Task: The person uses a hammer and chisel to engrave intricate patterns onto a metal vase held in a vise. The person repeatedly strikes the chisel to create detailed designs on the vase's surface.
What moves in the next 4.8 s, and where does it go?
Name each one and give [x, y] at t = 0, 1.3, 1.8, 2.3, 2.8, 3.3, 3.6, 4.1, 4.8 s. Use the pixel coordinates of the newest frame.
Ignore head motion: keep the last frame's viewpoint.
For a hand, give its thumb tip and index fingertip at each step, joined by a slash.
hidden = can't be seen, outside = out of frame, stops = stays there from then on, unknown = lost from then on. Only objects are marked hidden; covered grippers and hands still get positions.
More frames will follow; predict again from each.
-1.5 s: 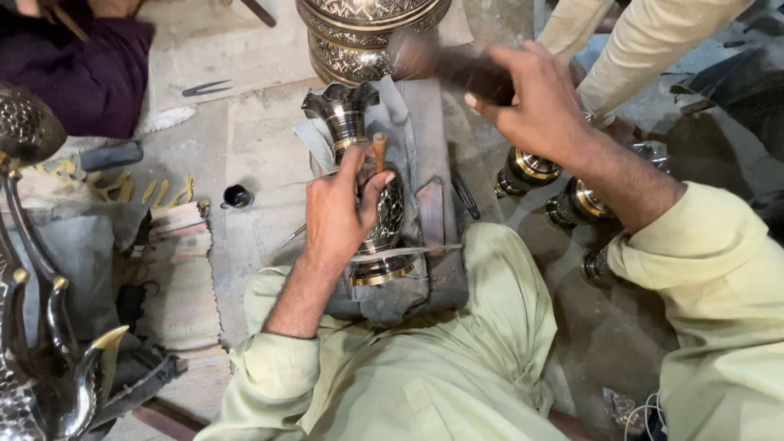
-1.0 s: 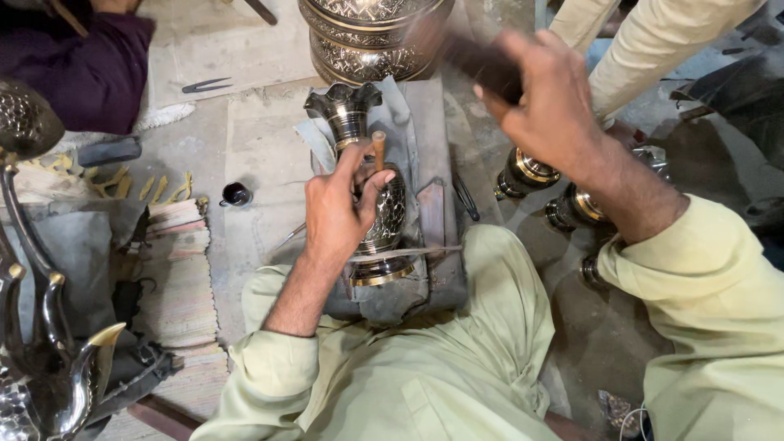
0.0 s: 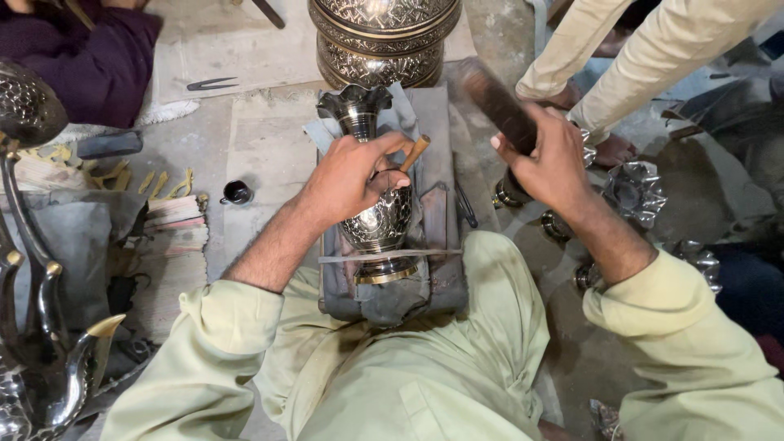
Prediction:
small chisel with wooden handle: [410, 159] [407, 156] [409, 161] [407, 160] [408, 156] [408, 161] [411, 161] [353, 144] [301, 198]
dark wooden striking bar: [514, 123] [539, 111] [498, 141] [505, 133] [513, 125] [529, 102] [524, 135] [506, 138] [423, 247]
left hand: [407, 179]/[407, 148] [403, 179]/[404, 145] [411, 182]/[400, 148] [409, 181]/[399, 152] [407, 178]/[400, 150] [406, 180]/[401, 152] [409, 181]/[404, 152] [370, 165]/[357, 137] [317, 211]/[305, 193]
right hand: [501, 152]/[511, 125] [509, 150]/[522, 125] [484, 158]/[499, 129] [497, 142]/[506, 120] [512, 144]/[511, 122] [512, 140]/[517, 109] [524, 146]/[517, 109] [492, 173]/[507, 153] [421, 271]/[428, 253]

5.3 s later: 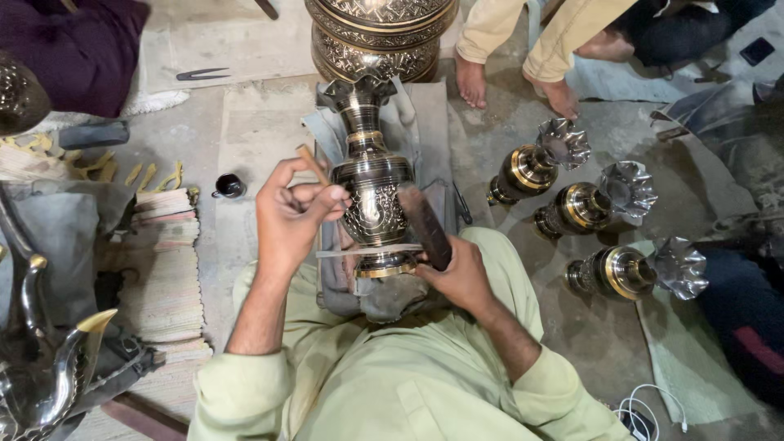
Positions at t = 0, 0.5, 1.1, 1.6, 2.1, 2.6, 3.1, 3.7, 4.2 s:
small chisel with wooden handle: [318, 172] [393, 157] [397, 160] [398, 164] [400, 166] [391, 151] [375, 164] stops
dark wooden striking bar: [431, 236] [501, 188] [508, 142] [523, 119] [522, 142] [529, 141] [484, 105] [497, 107] [486, 97]
left hand: [336, 190]/[324, 166] [390, 175]/[396, 140] [390, 179]/[392, 144] [380, 177]/[399, 146] [382, 179]/[398, 151] [371, 173]/[389, 139] [379, 183]/[368, 152] [374, 183]/[369, 152] [365, 186]/[372, 149]
right hand: [418, 270]/[430, 255] [477, 213]/[478, 184] [512, 155]/[510, 128] [504, 138]/[522, 107] [527, 157]/[523, 128] [524, 160]/[513, 126] [489, 123]/[487, 88] [494, 119]/[483, 95] [483, 123]/[489, 88]

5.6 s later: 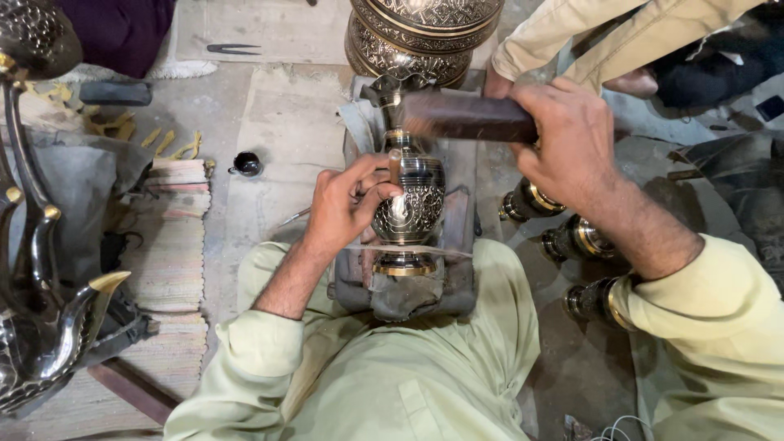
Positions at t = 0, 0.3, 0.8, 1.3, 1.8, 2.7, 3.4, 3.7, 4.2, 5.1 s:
small chisel with wooden handle: [394, 172] [394, 173] [397, 172] [400, 172] [397, 165] [309, 190] [430, 163] [460, 193] [462, 204] [464, 209]
dark wooden striking bar: [512, 121] [506, 110] [514, 106] [542, 120] [538, 108] [441, 275] [444, 248] [477, 268] [517, 269] [535, 263]
left hand: [384, 185]/[392, 156] [382, 187]/[394, 156] [383, 191]/[392, 160] [385, 190]/[396, 159] [391, 179]/[393, 150] [328, 200]/[312, 186] [426, 186]/[435, 153] [444, 210]/[465, 182] [444, 215]/[464, 194] [445, 221]/[465, 203]
right hand: [518, 137]/[516, 107] [520, 134]/[506, 97] [527, 128]/[518, 89] [535, 138]/[526, 106] [535, 127]/[514, 93] [438, 281]/[448, 264] [427, 274]/[441, 260] [464, 275]/[462, 261] [496, 274]/[522, 257] [515, 268]/[544, 248]

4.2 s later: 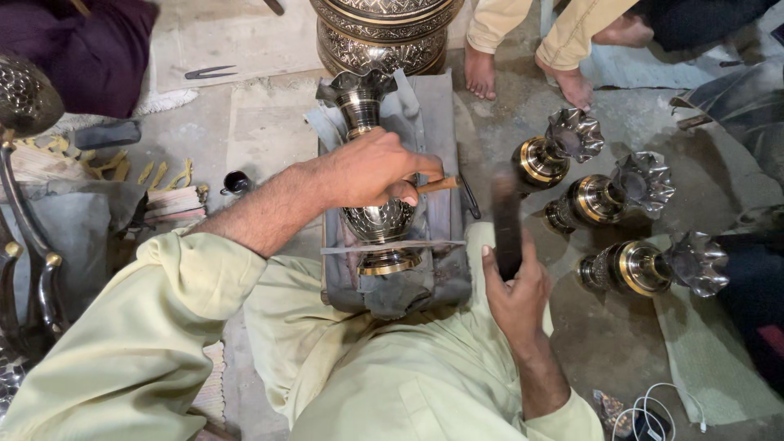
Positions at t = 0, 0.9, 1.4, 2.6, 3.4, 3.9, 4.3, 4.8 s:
small chisel with wooden handle: [432, 187] [434, 192] [433, 199] [430, 197] [361, 174] stops
dark wooden striking bar: [507, 243] [521, 234] [557, 236] [514, 235] [474, 176] [432, 114] [465, 83] [445, 71]
left hand: [416, 201]/[433, 176] [417, 207]/[435, 185] [415, 211]/[440, 190] [411, 213]/[430, 189] [375, 185]/[354, 162] [374, 183]/[352, 174] [373, 182]/[354, 170] [376, 182]/[354, 165]
right hand: [486, 251]/[511, 230] [502, 243]/[528, 218] [520, 241]/[563, 216] [518, 266]/[527, 220] [470, 202]/[484, 181] [448, 124]/[433, 92] [457, 99]/[432, 82] [441, 90]/[435, 64]

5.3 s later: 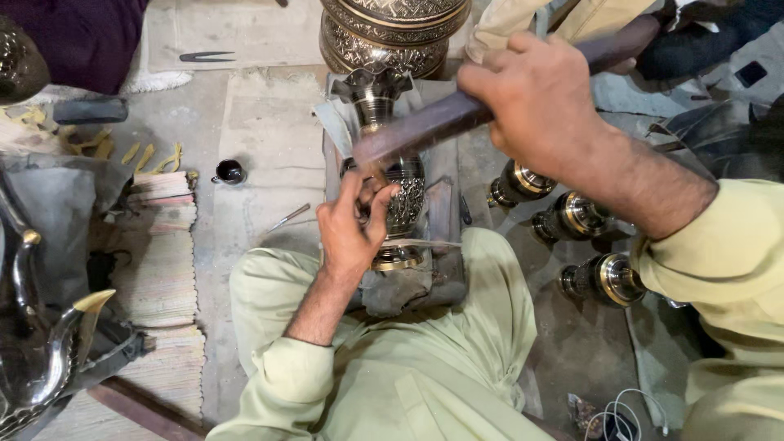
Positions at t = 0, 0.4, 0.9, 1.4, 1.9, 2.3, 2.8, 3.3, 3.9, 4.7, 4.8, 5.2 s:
small chisel with wooden handle: [377, 178] [378, 178] [364, 180] [375, 178] [376, 176] [381, 174] [370, 171] [392, 178] stops
dark wooden striking bar: [502, 94] [492, 94] [522, 93] [489, 100] [488, 92] [518, 88] [493, 90] [500, 113] [527, 116] [523, 124] [499, 112] [521, 124]
left hand: [391, 187]/[373, 180] [390, 190]/[372, 171] [378, 187]/[359, 171] [388, 188]/[369, 170] [390, 186]/[369, 169] [393, 185]/[376, 169] [382, 181]/[364, 158] [393, 194]/[386, 163] stops
right hand: [493, 111]/[478, 90] [492, 115]/[478, 85] [504, 105]/[480, 87] [491, 105]/[487, 85] [494, 113]/[477, 77] [508, 107]/[481, 83] [498, 109]/[496, 80] [509, 122]/[504, 98] [519, 129]/[502, 103] [522, 136]/[505, 108] [507, 134]/[510, 104] [530, 141]/[518, 112]

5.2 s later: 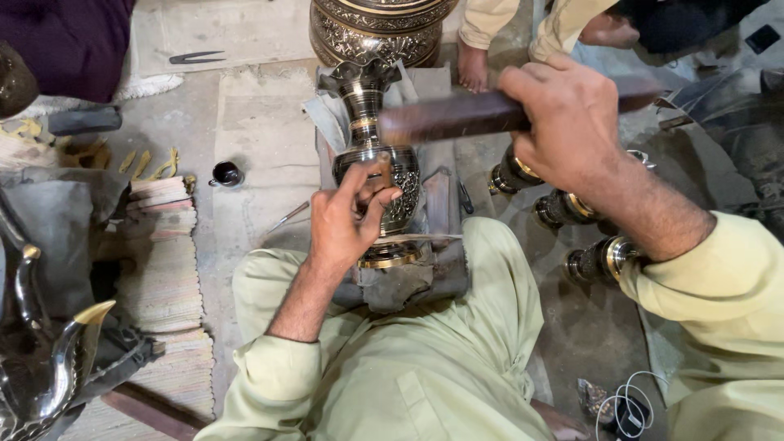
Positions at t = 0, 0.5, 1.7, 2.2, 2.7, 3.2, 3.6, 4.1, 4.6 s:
small chisel with wooden handle: [386, 172] [399, 171] [404, 175] [406, 174] [407, 178] [399, 178] [413, 189] [343, 194] [334, 200]
dark wooden striking bar: [514, 109] [518, 115] [523, 121] [520, 133] [533, 140] [524, 137] [531, 150] [476, 226] [434, 236]
left hand: [385, 192]/[379, 153] [387, 190]/[396, 157] [386, 193]/[400, 159] [384, 193]/[400, 164] [386, 196]/[400, 163] [383, 199]/[395, 163] [403, 204]/[412, 173] [356, 209]/[349, 187] [348, 219]/[340, 189]
right hand: [524, 127]/[511, 97] [525, 137]/[517, 96] [523, 142]/[525, 104] [528, 148]/[521, 119] [528, 154]/[524, 127] [535, 152]/[529, 124] [534, 167]/[527, 136] [436, 263]/[453, 241] [426, 258]/[436, 240]

